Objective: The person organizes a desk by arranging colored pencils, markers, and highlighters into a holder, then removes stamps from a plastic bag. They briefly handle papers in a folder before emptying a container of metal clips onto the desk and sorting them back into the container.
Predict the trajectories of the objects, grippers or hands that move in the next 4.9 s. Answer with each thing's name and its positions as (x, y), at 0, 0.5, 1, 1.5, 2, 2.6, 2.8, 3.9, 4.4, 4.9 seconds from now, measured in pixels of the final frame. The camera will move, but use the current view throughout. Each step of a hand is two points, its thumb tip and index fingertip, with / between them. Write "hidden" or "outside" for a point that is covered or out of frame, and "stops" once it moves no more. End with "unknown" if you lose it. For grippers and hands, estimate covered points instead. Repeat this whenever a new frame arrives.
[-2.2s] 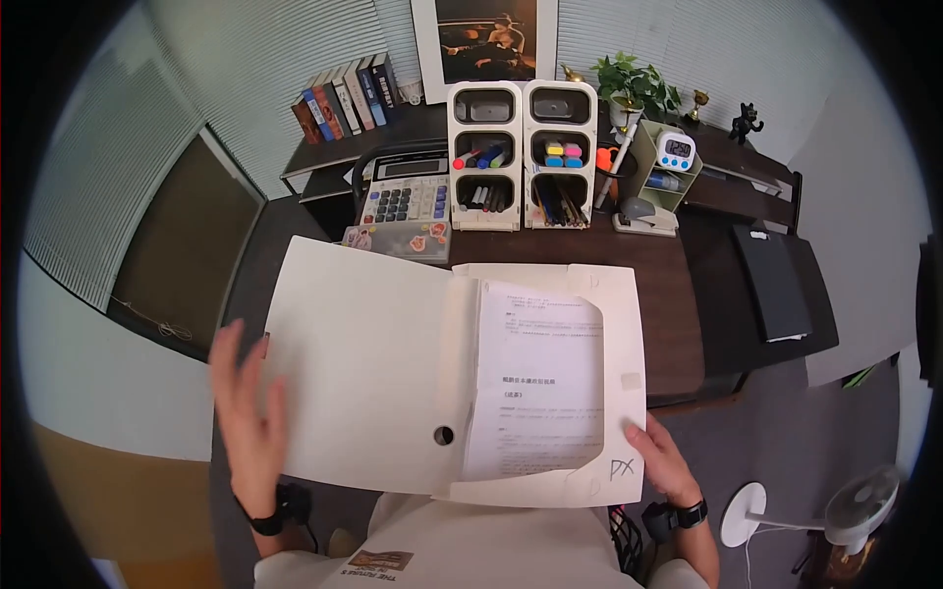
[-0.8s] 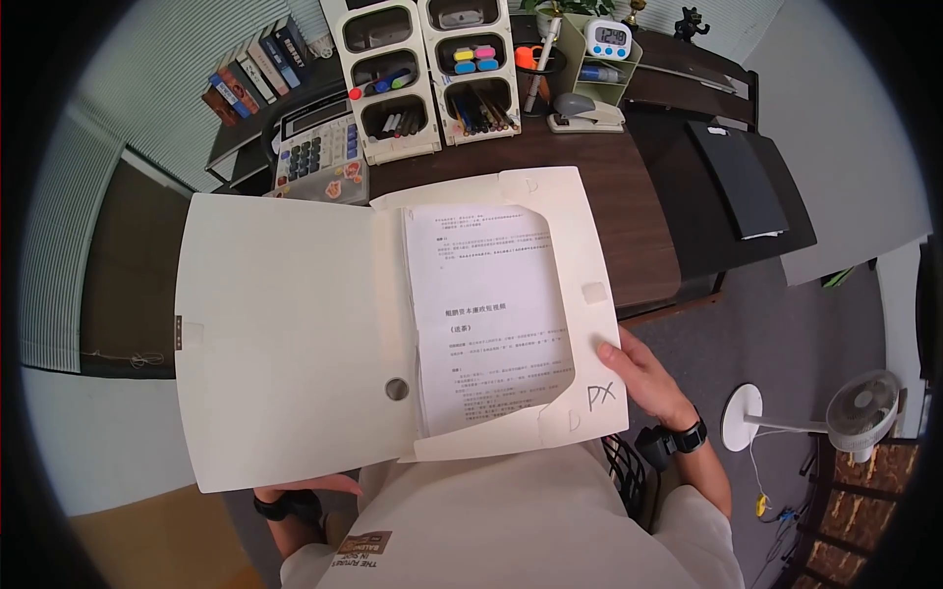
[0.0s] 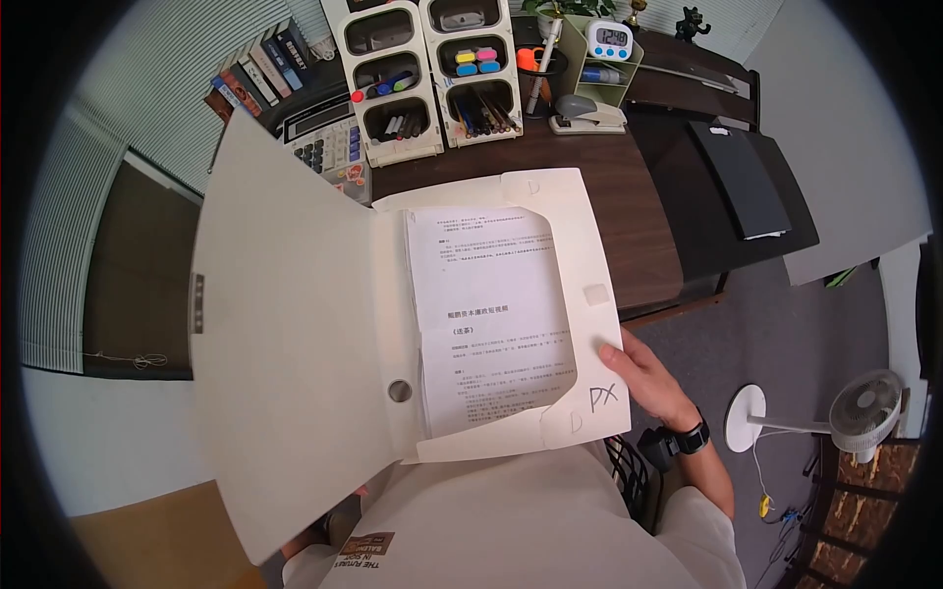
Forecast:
white box folder: (449, 327) (495, 304) (505, 314) (476, 300) (529, 331) (458, 147) (590, 173) (693, 166) (686, 173) (683, 171)
left hand: (356, 476)/(340, 391) (425, 474)/(430, 399) (420, 437)/(446, 406) (377, 411)/(347, 320) (436, 432)/(432, 366) (371, 349)/(403, 279) (507, 396)/(508, 294) (406, 315)/(419, 305) stops
right hand: (597, 347)/(584, 319) (602, 345)/(584, 318) (595, 357)/(584, 323) (586, 398)/(581, 329) (603, 412)/(604, 370) (596, 432)/(586, 334) (642, 368)/(633, 310) (728, 213)/(712, 220) (720, 237)/(711, 253) (723, 232)/(715, 242)

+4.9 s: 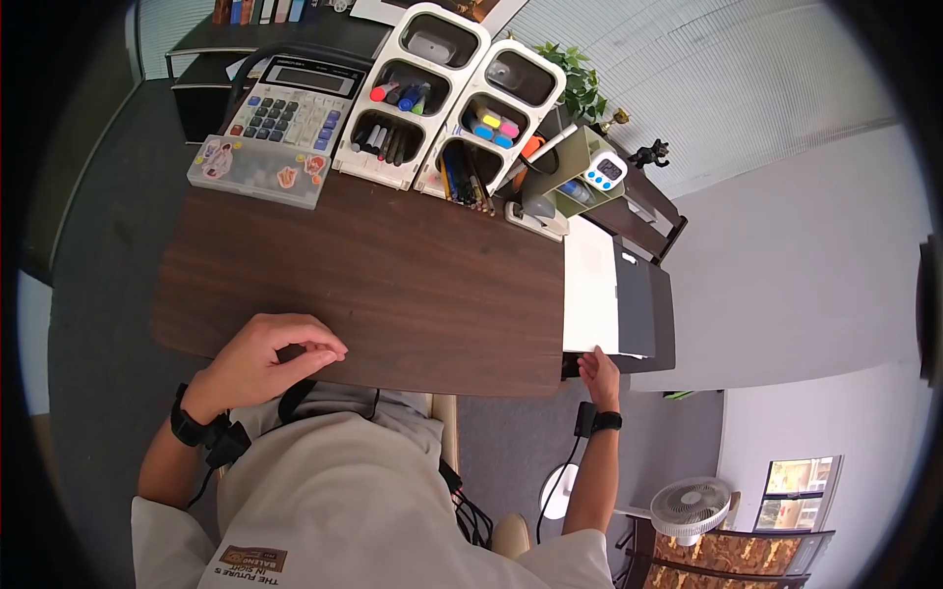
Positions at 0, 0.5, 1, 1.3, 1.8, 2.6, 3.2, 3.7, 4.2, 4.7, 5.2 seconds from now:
left hand: (328, 357)/(338, 354) (329, 357)/(342, 352) (374, 262)/(379, 266) (400, 262)/(389, 269) (393, 264)/(392, 263) (390, 261)/(387, 264) (381, 243)/(378, 258) (377, 239)/(370, 255) (373, 237)/(364, 249) (373, 232)/(369, 246) (390, 235)/(384, 252)
right hand: (598, 346)/(587, 350) (635, 326)/(625, 352) (404, 284)/(414, 293) (412, 256)/(416, 274) (413, 254)/(415, 265) (412, 252)/(410, 263) (421, 245)/(408, 259) (419, 248)/(408, 262) (415, 251)/(406, 263) (416, 258)/(405, 268) (452, 290)/(438, 292)

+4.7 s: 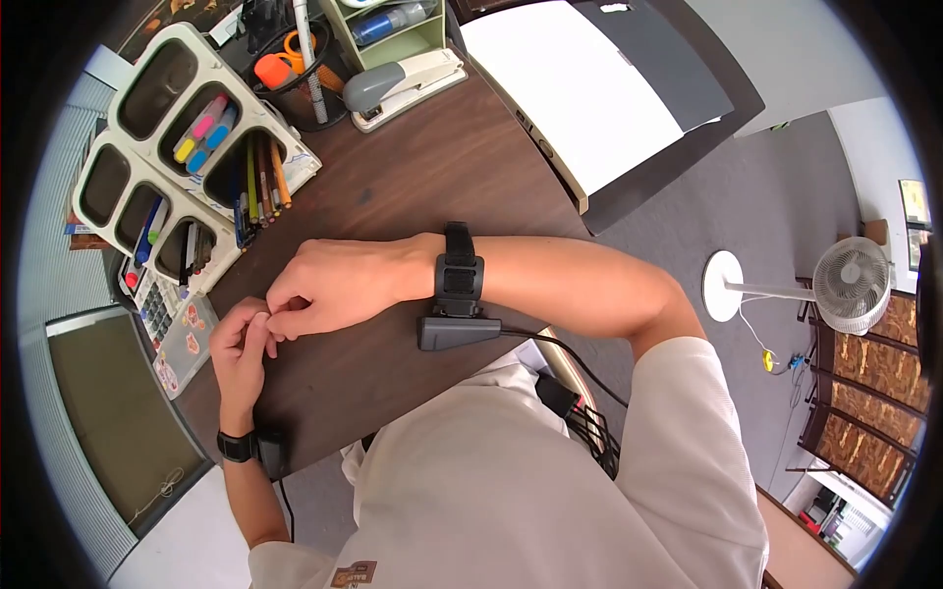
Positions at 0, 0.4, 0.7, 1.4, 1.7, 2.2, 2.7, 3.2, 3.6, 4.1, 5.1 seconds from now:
left hand: (260, 313)/(273, 320) (264, 310)/(281, 318) (267, 319)/(285, 320) (262, 334)/(282, 331) (264, 333)/(280, 331) (272, 336)/(279, 332) (279, 324)/(283, 327) (274, 316)/(287, 324) stops
right hand: (279, 330)/(295, 329) (308, 355)/(313, 352) (526, 455)/(512, 446) unknown

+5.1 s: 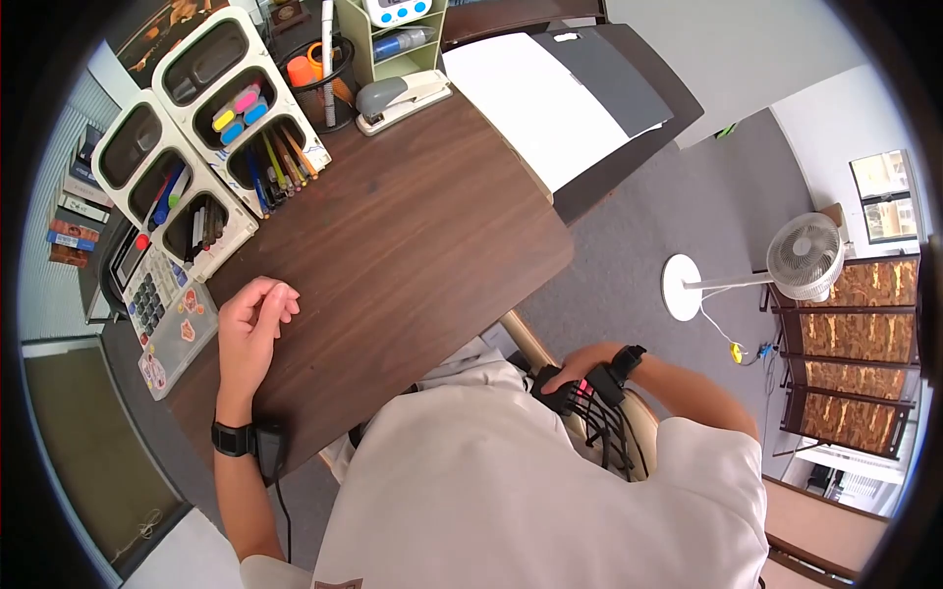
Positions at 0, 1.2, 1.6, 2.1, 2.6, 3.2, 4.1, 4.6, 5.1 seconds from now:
left hand: (280, 288)/(292, 299) (277, 287)/(291, 299) (275, 286)/(289, 299) (283, 292)/(296, 298) (282, 301)/(293, 302) (279, 303)/(292, 303) (278, 302)/(292, 304) (237, 285)/(287, 292) (243, 284)/(286, 305)
right hand: (541, 391)/(566, 401) (543, 366)/(551, 377) (518, 324)/(525, 315) (479, 344)/(456, 325) (453, 313)/(440, 313) (482, 302)/(480, 305) (491, 363)/(487, 348) (255, 349)/(282, 358) (255, 310)/(280, 327)

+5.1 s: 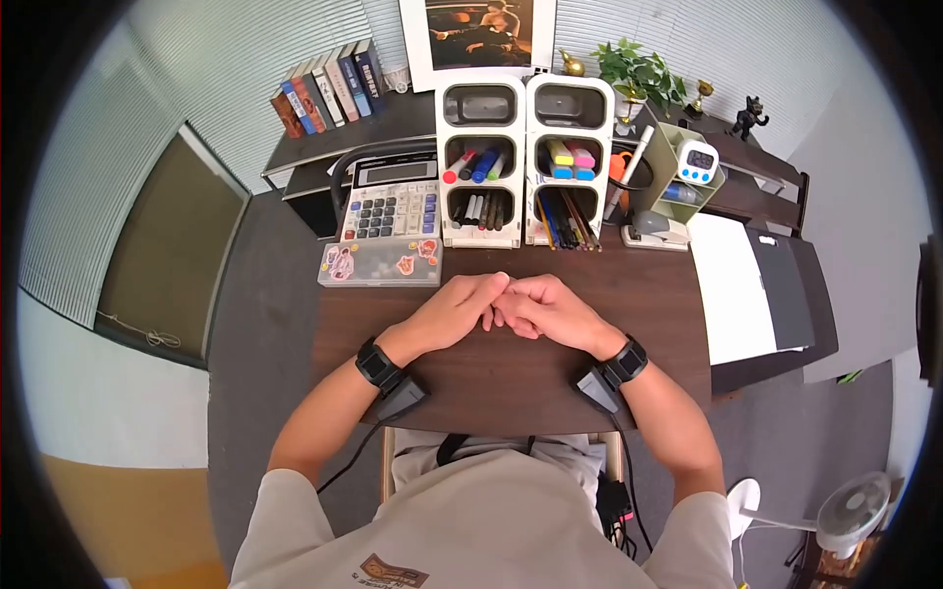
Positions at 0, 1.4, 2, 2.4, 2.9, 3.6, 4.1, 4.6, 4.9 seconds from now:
translucent plastic case with stickers: (380, 264) (383, 262) (444, 321) (496, 310) (490, 307) (488, 307) (495, 297) (476, 290) (474, 282)
left hand: (502, 275)/(509, 314) (380, 296)/(386, 251) (443, 353)/(460, 305) (497, 343)/(507, 294) (485, 337)/(491, 302) (485, 334)/(484, 304) (464, 306)/(451, 284) (443, 280)/(426, 264) (438, 270)/(408, 223)
right hand: (501, 299)/(506, 325) (497, 302)/(503, 329) (500, 298)/(501, 300) (511, 309)/(511, 281) (520, 337)/(504, 281) (522, 335)/(500, 278) (534, 338)/(522, 265) (523, 336)/(548, 291) (520, 326)/(543, 284)

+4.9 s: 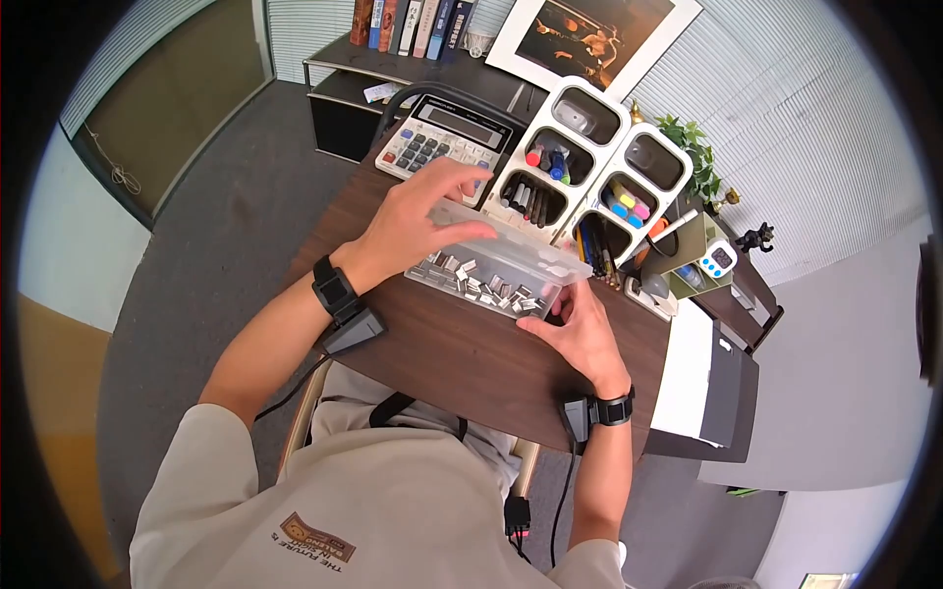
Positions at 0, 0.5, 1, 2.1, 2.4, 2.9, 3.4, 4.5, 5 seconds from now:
translucent plastic case with stickers: (494, 262) (498, 259) (500, 262) (495, 265) (504, 268) (503, 266) (503, 266) (496, 273) (495, 281)
pile of small metal clips: (480, 286) (484, 283) (498, 284) (491, 304) (502, 313) (505, 310) (513, 327) stops
left hand: (485, 236)/(487, 180) (482, 226)/(478, 210) (480, 221)/(467, 212) (480, 232)/(474, 223) (464, 224)/(464, 221) (450, 208)/(462, 226) (452, 212)/(463, 229) (450, 182)/(461, 219) (464, 180)/(466, 217)
right hand: (521, 322)/(555, 294) (526, 319)/(554, 294) (531, 316)/(553, 302) (541, 308)/(552, 291) (548, 315)/(554, 301) (551, 312)/(555, 305) (553, 309)/(552, 289) (545, 320)/(544, 305) (537, 325)/(527, 308)

